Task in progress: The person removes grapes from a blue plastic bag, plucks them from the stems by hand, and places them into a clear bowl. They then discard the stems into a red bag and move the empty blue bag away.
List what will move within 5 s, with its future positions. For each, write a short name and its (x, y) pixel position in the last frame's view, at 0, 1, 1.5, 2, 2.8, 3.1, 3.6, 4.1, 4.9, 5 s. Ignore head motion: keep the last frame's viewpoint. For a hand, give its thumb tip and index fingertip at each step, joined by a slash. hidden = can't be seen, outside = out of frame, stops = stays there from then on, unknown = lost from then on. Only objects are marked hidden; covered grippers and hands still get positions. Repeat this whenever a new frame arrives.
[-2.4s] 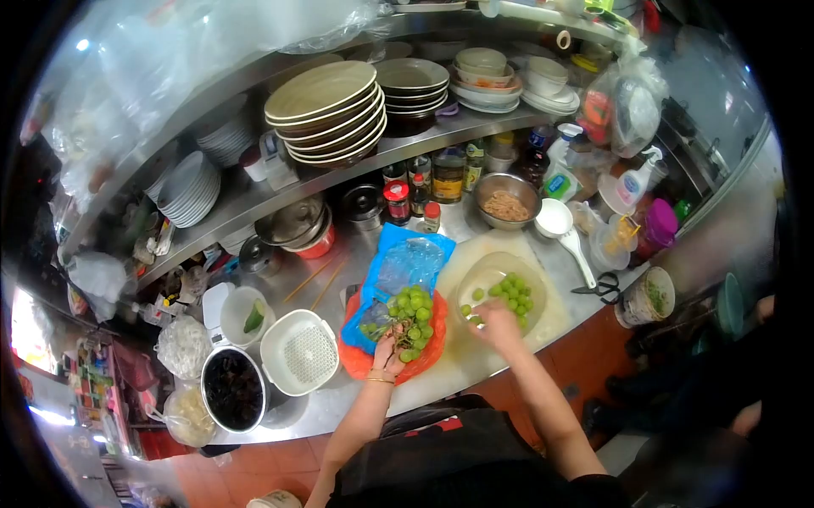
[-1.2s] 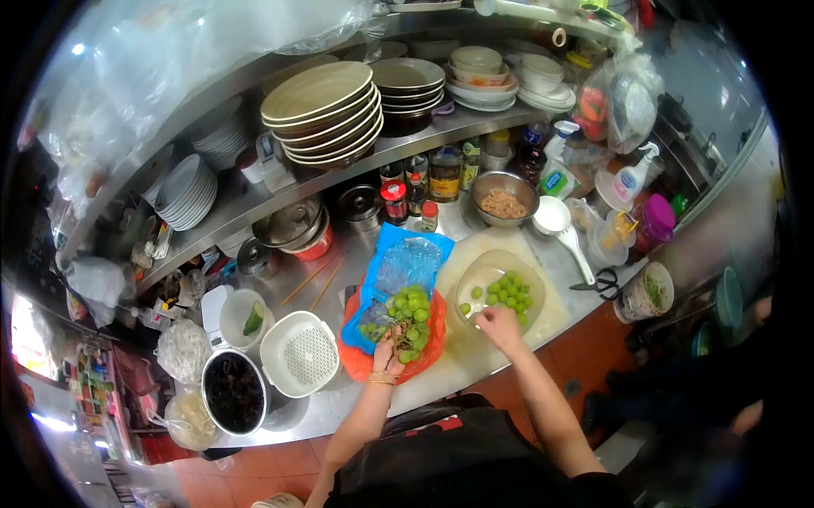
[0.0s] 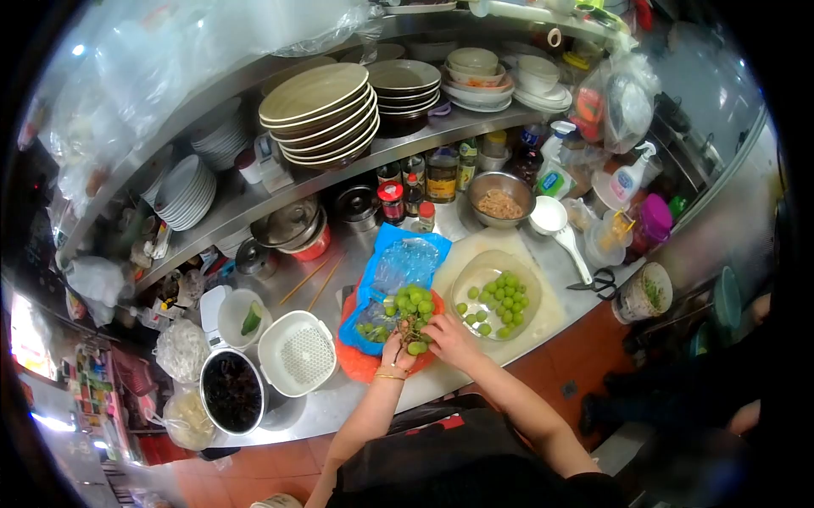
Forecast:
bunch of green grapes: (411, 319) (403, 313) (409, 319) (403, 316) (399, 322) (415, 323) (417, 323) (423, 324) (421, 336) (425, 338)
left hand: (404, 323)/(412, 311) (397, 320)/(399, 309) (397, 326)/(406, 315) (393, 321)/(401, 308) (394, 335)/(399, 325) (412, 338)/(414, 325) (409, 333)/(410, 323) (413, 334)/(415, 323) (414, 346)/(416, 333) (417, 348)/(420, 335)
right hand: (432, 344)/(426, 331) (463, 342)/(465, 329) (428, 340)/(431, 327) (479, 331)/(483, 322) (477, 321)/(480, 314) (429, 327)/(435, 317) (432, 334)/(442, 328) (440, 338)/(440, 325) (439, 332)/(442, 324) (441, 332)/(448, 329)

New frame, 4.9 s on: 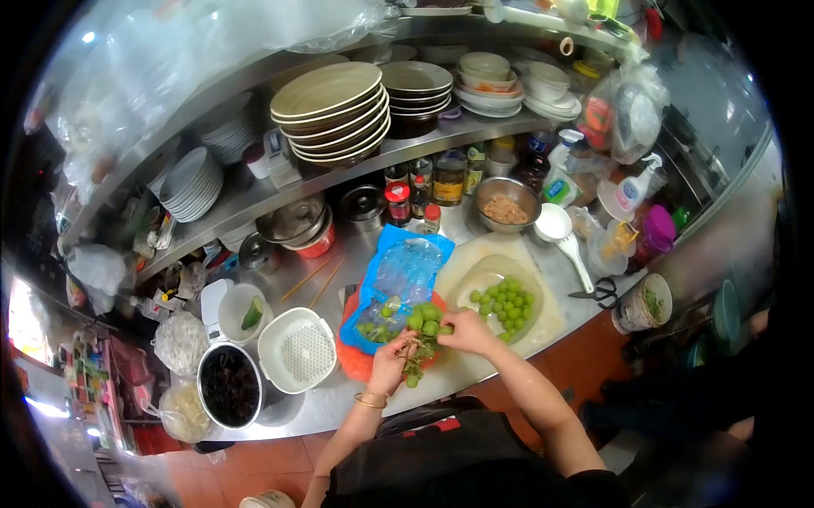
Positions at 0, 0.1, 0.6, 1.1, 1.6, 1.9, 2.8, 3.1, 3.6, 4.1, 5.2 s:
bunch of green grapes: (422, 338) (427, 340) (413, 334) (415, 336) (424, 333) (426, 325) (411, 331) (416, 330) (408, 338) (406, 342) (416, 337)
left hand: (415, 348)/(418, 334) (419, 350)/(422, 337) (406, 345)/(410, 334) (412, 350)/(416, 343) (416, 349)/(420, 343) (407, 353)/(413, 346) (408, 348)/(402, 343) (410, 345)/(406, 343) (402, 340)/(395, 331) (401, 347)/(396, 332) (401, 346)/(388, 321)
right hand: (440, 335)/(445, 326) (443, 335)/(450, 332) (434, 329)/(435, 313) (428, 338)/(429, 323) (437, 337)/(439, 323) (448, 328)/(454, 315) (418, 346)/(416, 333) (419, 344)/(418, 333) (422, 330)/(411, 320) (419, 340)/(407, 328) (446, 327)/(439, 317)

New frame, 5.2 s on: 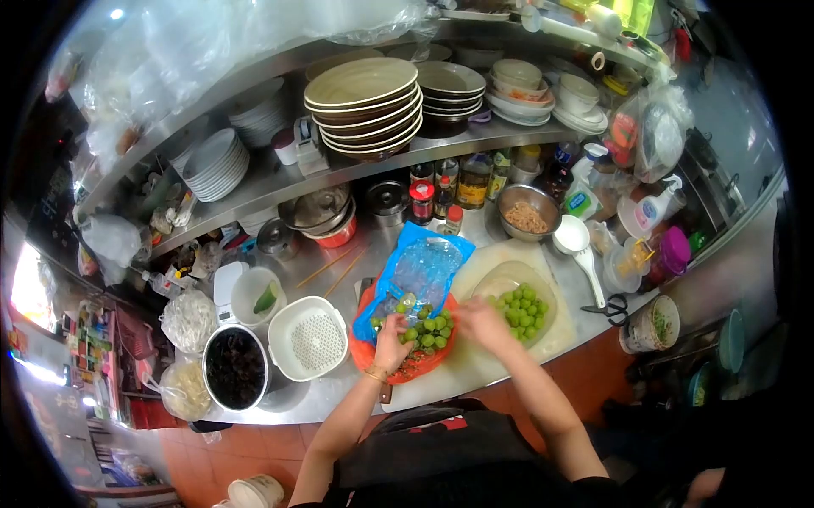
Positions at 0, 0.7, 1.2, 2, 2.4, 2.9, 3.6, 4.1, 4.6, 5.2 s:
bunch of green grapes: (429, 335) (425, 336) (418, 345) (429, 336) (430, 334) (433, 334) (418, 318) (425, 321) (410, 320) (402, 319)
left hand: (413, 343)/(402, 317) (405, 339)/(404, 320) (408, 351)/(400, 350) (422, 351)/(409, 335) (432, 348)/(423, 334) (422, 349)/(414, 343) (416, 335)/(416, 319) (414, 338)/(416, 319) (410, 335)/(409, 321) (401, 336)/(399, 325)
right hand: (460, 328)/(455, 317) (457, 328)/(462, 319) (410, 340)/(397, 335) (499, 311)/(496, 299) (449, 326)/(443, 316) (449, 311)/(452, 320) (484, 316)/(485, 304) (453, 310)/(452, 294) (488, 307)/(490, 297) (478, 315)/(484, 310)

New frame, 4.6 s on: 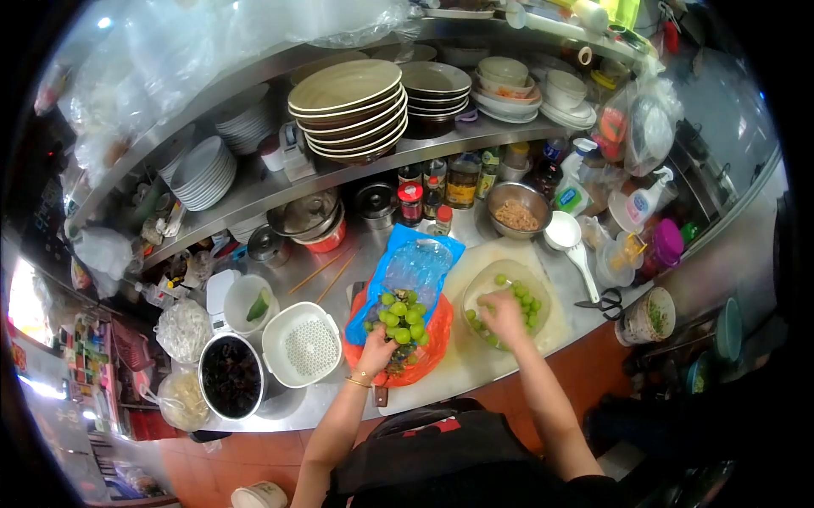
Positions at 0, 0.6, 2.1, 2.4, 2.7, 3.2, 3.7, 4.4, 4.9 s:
bunch of green grapes: (402, 323) (394, 323) (410, 336) (410, 337) (409, 337) (410, 341) (418, 351) (410, 343) (394, 327)
green grape: hidden hidden hidden hidden hidden hidden (413, 323) (463, 292) hidden
left hand: (403, 338)/(402, 324) (394, 339)/(392, 328) (411, 351)/(417, 339) (411, 351)/(417, 339) (410, 350)/(415, 339) (405, 356)/(412, 342) (410, 363)/(417, 349) (407, 354)/(410, 342) (392, 343)/(389, 332)
right hand: (481, 307)/(482, 297) (470, 316)/(477, 311) (431, 321)/(431, 307) (434, 317)/(430, 309) (433, 315)/(427, 311) (423, 308)/(413, 300) (412, 327)/(426, 320) (465, 280)/(455, 288) (427, 325)/(425, 316)

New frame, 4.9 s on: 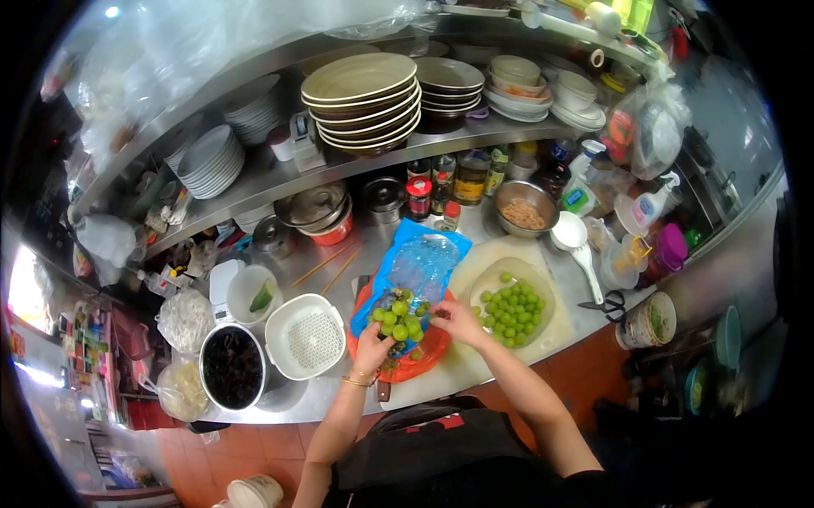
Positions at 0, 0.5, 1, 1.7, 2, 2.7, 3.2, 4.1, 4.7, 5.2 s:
bunch of green grapes: (399, 321) (399, 320) (393, 317) (403, 321) (401, 320) (411, 326) (412, 323) (414, 322) (418, 317) (406, 321)
green grape: hidden hidden hidden (427, 329) (460, 323) hidden hidden hidden hidden hidden
left hand: (397, 337)/(395, 326) (396, 336)/(391, 323) (389, 333)/(384, 325) (407, 334)/(402, 326) (399, 333)/(395, 325) (412, 334)/(411, 323) (417, 328)/(418, 318) (416, 328)/(418, 319) (410, 323)/(420, 321) (406, 327)/(414, 322)
right hand: (432, 320)/(431, 311) (411, 317)/(416, 306) (459, 317)/(463, 321) (424, 335)/(425, 323) (462, 333)/(458, 317) (436, 338)/(445, 341) (428, 328)/(432, 316) (435, 340)/(444, 340) (435, 325)/(435, 316) (487, 315)/(496, 300)

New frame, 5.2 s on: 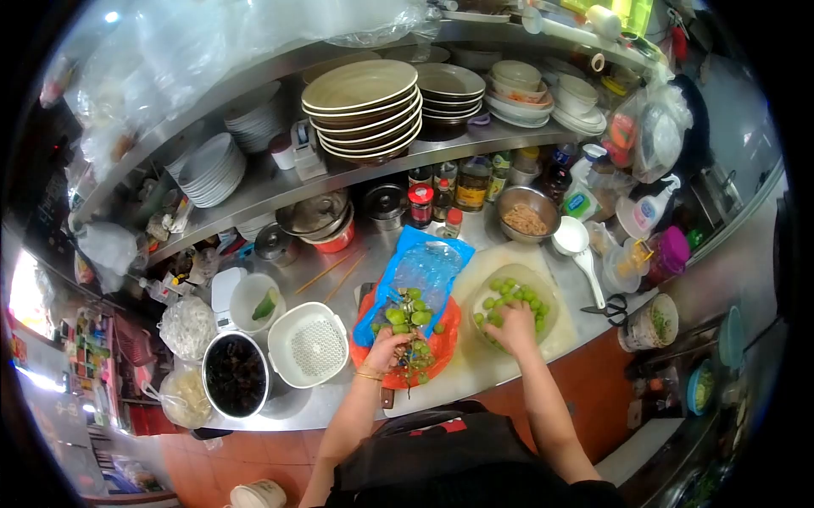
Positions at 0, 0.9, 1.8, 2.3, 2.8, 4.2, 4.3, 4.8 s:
bunch of green grapes: (410, 329) (439, 342) (409, 322) (412, 321) (407, 319) (387, 300) (384, 299) (421, 302)
green grape: hidden hidden hidden (436, 344) (460, 331) hidden hidden hidden
left hand: (409, 335)/(417, 330) (444, 351)/(447, 343) (406, 326)/(414, 313) (404, 326)/(414, 319) (395, 325)/(405, 319) (388, 310)/(396, 301) (388, 309)/(395, 300) (436, 329)/(428, 312)
right hand: (490, 322)/(499, 307) (461, 340)/(471, 340) (429, 344)/(428, 332) (438, 336)/(436, 338) (460, 339)/(460, 327) (448, 352)/(445, 349) (473, 340)/(471, 333) (432, 322)/(444, 307)

